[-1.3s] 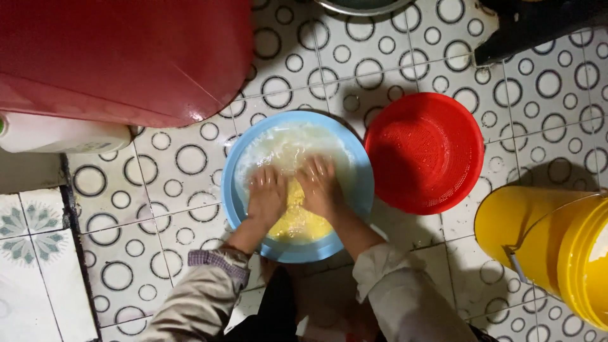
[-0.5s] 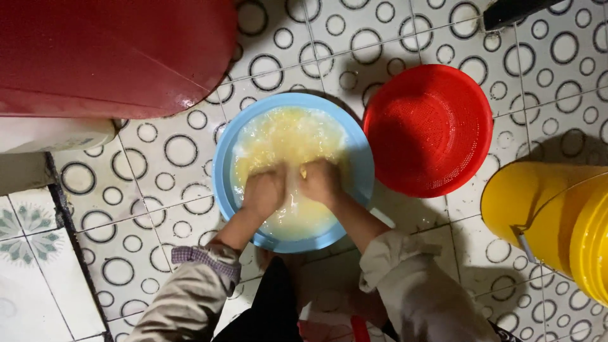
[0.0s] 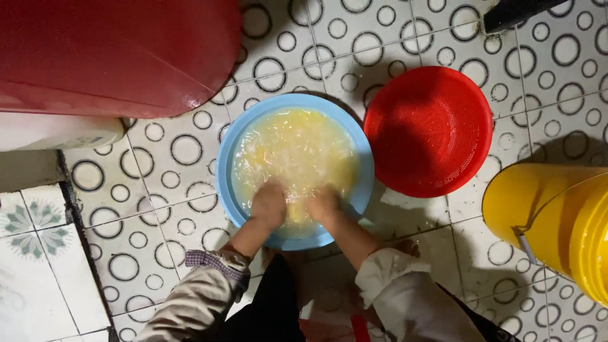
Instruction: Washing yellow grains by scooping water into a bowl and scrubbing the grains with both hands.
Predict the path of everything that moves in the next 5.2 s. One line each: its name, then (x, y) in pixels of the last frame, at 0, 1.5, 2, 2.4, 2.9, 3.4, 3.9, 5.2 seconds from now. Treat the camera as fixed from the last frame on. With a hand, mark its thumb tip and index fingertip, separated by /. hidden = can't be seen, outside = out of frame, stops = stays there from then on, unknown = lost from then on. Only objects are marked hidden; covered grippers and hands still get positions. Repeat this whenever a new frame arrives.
left hand: (277, 197)/(275, 200) (286, 167)/(282, 156) (288, 178)/(279, 177) (305, 183)/(292, 184) (290, 171)/(293, 151) (281, 176)/(276, 159) (297, 171)/(286, 170) (289, 179)/(287, 179)
right hand: (312, 199)/(312, 199) (303, 178)/(307, 168) (307, 186)/(314, 178) (303, 186)/(324, 174) (309, 160)/(313, 147) (319, 180)/(319, 170) (321, 156)/(316, 163) (311, 173)/(306, 178)

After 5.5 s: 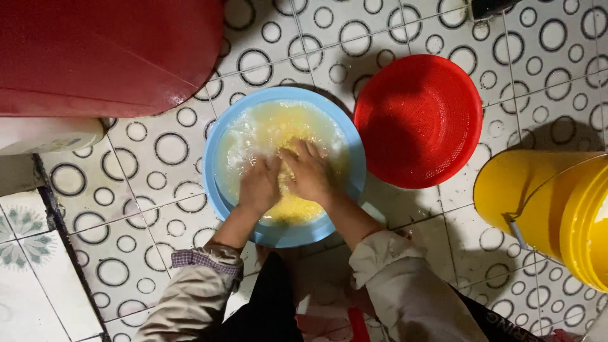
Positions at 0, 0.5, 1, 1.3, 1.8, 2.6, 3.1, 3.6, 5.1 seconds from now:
yellow grains: (288, 173) (287, 167) (291, 166) (286, 163) (289, 163) (286, 166) (288, 161) stops
left hand: (276, 184)/(275, 165) (277, 183)/(264, 179) (283, 162)/(268, 154) (277, 167)/(279, 145) (286, 171)/(268, 170) (279, 175)/(277, 165) (269, 172)/(264, 176) (285, 165)/(287, 182) (283, 166)/(283, 168)
right hand: (290, 176)/(284, 152) (297, 170)/(309, 175) (300, 159)/(303, 165) (293, 167)/(287, 141) (298, 152)/(311, 157) (297, 163)/(289, 144) (306, 158)/(313, 160) (300, 152)/(296, 152) (300, 152)/(301, 162)

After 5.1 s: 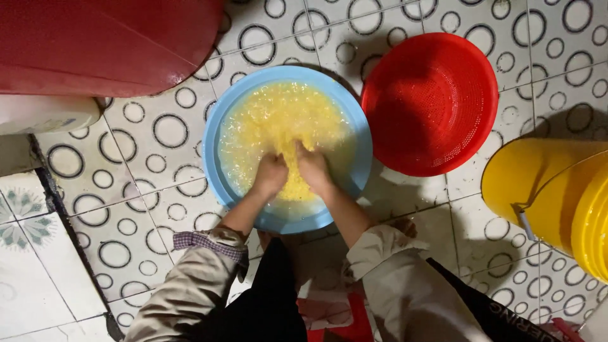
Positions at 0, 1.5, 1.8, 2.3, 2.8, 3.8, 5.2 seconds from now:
left hand: (282, 156)/(282, 158) (278, 160)/(276, 153) (268, 155)/(272, 134) (282, 149)/(266, 153) (282, 157)/(286, 166) (279, 152)/(270, 163) (274, 157)/(267, 166)
right hand: (299, 141)/(301, 152) (292, 152)/(295, 148) (288, 161)/(286, 144) (291, 139)/(307, 145) (298, 157)/(291, 156) (300, 146)/(306, 145) (302, 137)/(306, 149)

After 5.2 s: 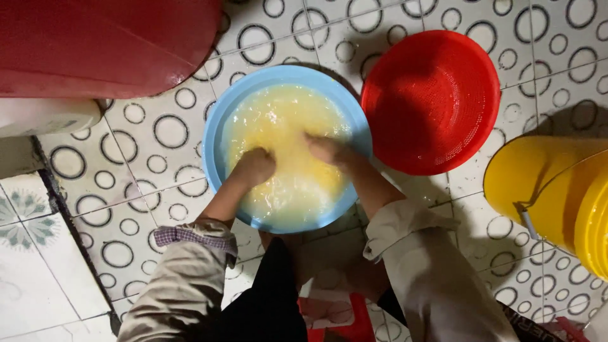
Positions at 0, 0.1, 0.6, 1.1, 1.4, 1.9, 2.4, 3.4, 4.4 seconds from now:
yellow grains: (288, 152) (288, 151) (289, 151) (287, 145) (287, 150) (288, 148) (284, 138) (290, 150) (289, 149)
left hand: (275, 152)/(268, 161) (275, 149)/(270, 159) (284, 163)/(280, 155) (265, 152)/(260, 152) (282, 151)/(268, 163) (283, 152)/(283, 167) (267, 146)/(266, 139) (285, 163)/(283, 162) (275, 132)/(271, 146)
right hand: (303, 132)/(307, 144) (302, 131)/(305, 141) (298, 149)/(296, 142) (303, 145)/(312, 137) (304, 144)/(298, 144) (288, 145)/(293, 156) (296, 148)/(299, 131) (288, 145)/(296, 154) (295, 132)/(300, 140)

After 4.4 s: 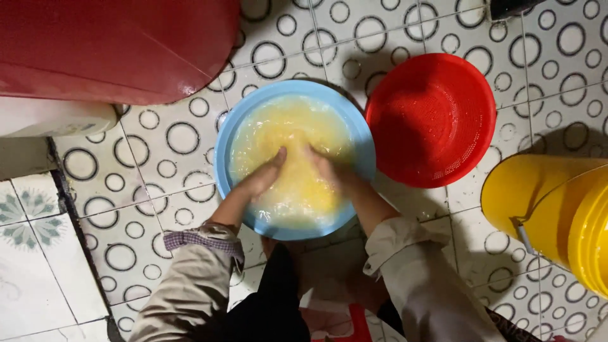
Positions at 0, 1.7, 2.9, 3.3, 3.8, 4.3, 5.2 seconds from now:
left hand: (284, 145)/(278, 158) (283, 155)/(291, 175) (289, 158)/(275, 173) (296, 177)/(291, 184) (276, 153)/(277, 138) (284, 160)/(277, 178) (284, 160)/(290, 144)
right hand: (300, 145)/(305, 152) (301, 159)/(291, 134) (312, 149)/(306, 148) (292, 152)/(295, 167) (302, 162)/(296, 141) (300, 155)/(307, 160) (301, 163)/(292, 145)

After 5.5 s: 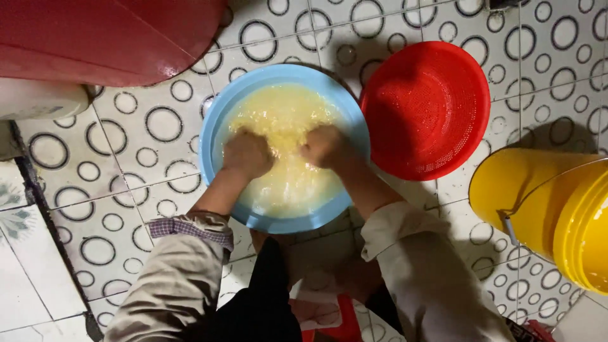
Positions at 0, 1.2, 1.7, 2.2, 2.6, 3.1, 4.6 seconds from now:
yellow grains: (286, 147) (284, 145) (284, 147) (289, 154) (284, 149) (291, 135) (291, 142)
left hand: (267, 151)/(260, 149) (276, 151)/(277, 130) (277, 156)/(263, 157) (273, 132)/(275, 146) (278, 145)/(276, 143) (274, 141)/(273, 117) (278, 146)/(263, 148)
right hand: (302, 148)/(309, 146) (289, 151)/(285, 128) (297, 137)/(310, 146) (304, 131)/(291, 146) (289, 141)/(302, 130) (298, 142)/(307, 127) (315, 139)/(315, 144)

